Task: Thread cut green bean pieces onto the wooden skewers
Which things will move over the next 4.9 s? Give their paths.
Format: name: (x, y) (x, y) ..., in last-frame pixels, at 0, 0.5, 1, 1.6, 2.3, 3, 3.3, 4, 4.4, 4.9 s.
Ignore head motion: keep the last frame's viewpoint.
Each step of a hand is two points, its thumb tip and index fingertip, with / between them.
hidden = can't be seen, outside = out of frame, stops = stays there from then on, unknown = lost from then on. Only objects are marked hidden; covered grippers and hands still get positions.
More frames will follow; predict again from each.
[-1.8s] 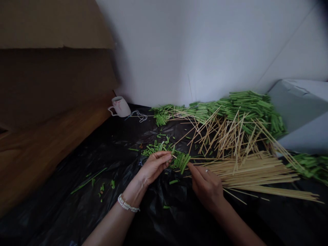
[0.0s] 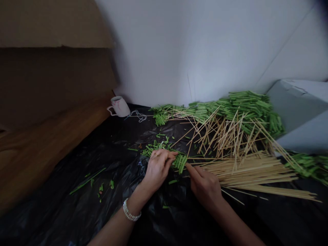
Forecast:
wooden skewer with green bean pieces: (183, 163) (186, 161) (193, 156) (193, 156) (187, 158) (184, 160) stops
green bean piece: hidden hidden hidden (155, 149) (163, 147) (169, 151) (169, 151) (171, 155) (173, 156) (174, 158)
left hand: (172, 159)/(176, 161) (175, 160)/(176, 163) (169, 154)/(169, 157) (159, 150)/(158, 147) (163, 150)/(162, 149) (170, 153)/(172, 151) (170, 153)/(172, 152) (172, 155)/(172, 155) (173, 156)/(173, 156) (176, 159)/(175, 161)
right hand: (193, 172)/(185, 165) (196, 170)/(189, 162) (203, 166)/(196, 158) (201, 166)/(195, 158) (198, 167)/(192, 160) (196, 169)/(188, 162) (195, 170)/(188, 162) (195, 172)/(186, 161) (196, 172)/(185, 160) (194, 171)/(186, 163)

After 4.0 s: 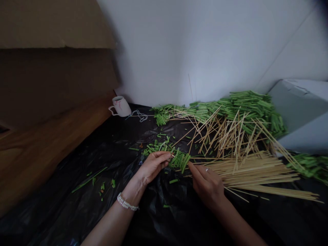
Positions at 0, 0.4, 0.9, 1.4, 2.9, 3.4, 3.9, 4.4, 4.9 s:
wooden skewer with green bean pieces: (184, 161) (184, 162) (184, 162) (191, 156) (189, 157) (189, 158) (188, 158) (184, 160) (183, 161)
green bean piece: hidden hidden hidden hidden hidden (150, 156) (153, 149) (167, 150) (169, 152)
left hand: (173, 155)/(173, 155) (174, 156)/(174, 155) (177, 158)/(176, 161) (172, 157)/(174, 164) (150, 149)/(151, 149) (144, 154)/(151, 152) (153, 151)/(152, 150) (168, 154)/(169, 150) (169, 154)/(170, 152)
right hand: (196, 171)/(187, 161) (196, 172)/(186, 160) (195, 171)/(187, 163) (203, 166)/(196, 158) (199, 166)/(194, 159) (199, 167)/(194, 159) (199, 167)/(193, 160) (197, 171)/(187, 160) (197, 171)/(188, 163)

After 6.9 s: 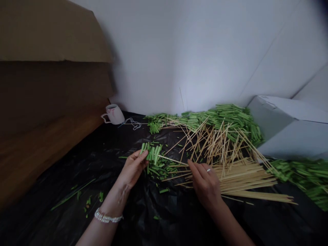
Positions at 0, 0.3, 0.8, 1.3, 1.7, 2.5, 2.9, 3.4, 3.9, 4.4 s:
wooden skewer with green bean pieces: (165, 157) (159, 153) (183, 129) (215, 133) (220, 118) (242, 114) stops
left hand: (149, 153)/(148, 154) (139, 147)/(138, 147) (146, 163)/(155, 153) (147, 158)/(155, 153) (148, 157)/(155, 154) (167, 174)/(171, 169) (175, 188)/(178, 185) stops
right hand: (195, 172)/(187, 161) (200, 168)/(194, 157) (207, 160)/(204, 155) (219, 152)/(215, 151) (223, 152)/(219, 149) (207, 159)/(204, 156) (203, 168)/(202, 172) (215, 179)/(212, 185) (214, 177)/(211, 182) (208, 172)/(204, 174)

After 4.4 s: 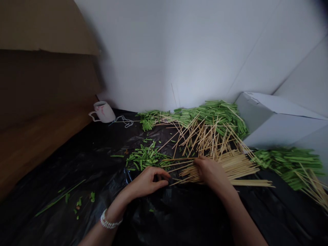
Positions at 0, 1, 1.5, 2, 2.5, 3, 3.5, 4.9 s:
wooden skewer: hidden (174, 167) (173, 165) (160, 184) (160, 183) (161, 183) (161, 183) (163, 175)
left hand: (168, 183)/(171, 180) (169, 178)/(168, 176) (159, 161)/(160, 170) (126, 141)/(133, 148) (130, 184)/(134, 177) (130, 169)/(130, 174) (142, 168)/(140, 169) (145, 171)/(147, 167)
right hand: (199, 165)/(196, 167) (172, 174)/(169, 172) (182, 170)/(173, 163) (170, 186)/(161, 183) (171, 185)/(162, 182) (172, 185)/(162, 182) (171, 185)/(163, 182) (176, 182)/(164, 173)

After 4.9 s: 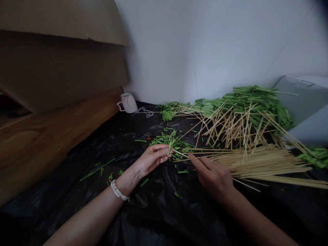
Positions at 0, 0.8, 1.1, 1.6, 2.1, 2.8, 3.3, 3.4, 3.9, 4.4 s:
green bean piece: (170, 148) (172, 150) (172, 149) (174, 149) (184, 159) (189, 158) stops
left hand: (170, 150)/(171, 148) (172, 153)/(172, 151) (172, 152)/(171, 150) (174, 153)/(172, 153) (183, 164)/(182, 162) (169, 155)/(169, 155) (168, 148)/(168, 148) (169, 147)/(168, 146) (170, 149)/(169, 145) (172, 151)/(170, 148)
right hand: (201, 165)/(188, 155) (202, 166)/(188, 156) (200, 165)/(189, 158) (199, 167)/(189, 160) (193, 167)/(185, 162) (196, 163)/(190, 158) stops

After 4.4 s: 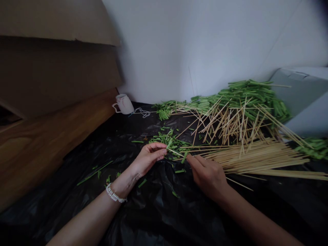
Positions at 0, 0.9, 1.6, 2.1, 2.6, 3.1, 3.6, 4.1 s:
green bean piece: (169, 145) (168, 147) (170, 147) (181, 156) stops
green bean piece: hidden hidden hidden hidden hidden (158, 147) (165, 143) (167, 144)
left hand: (167, 151)/(166, 147) (167, 151)/(167, 149) (170, 153)/(167, 152) (170, 151)/(170, 151) (156, 147)/(159, 145) (160, 149)/(161, 147) (166, 147)/(167, 146) (168, 150)/(168, 148)

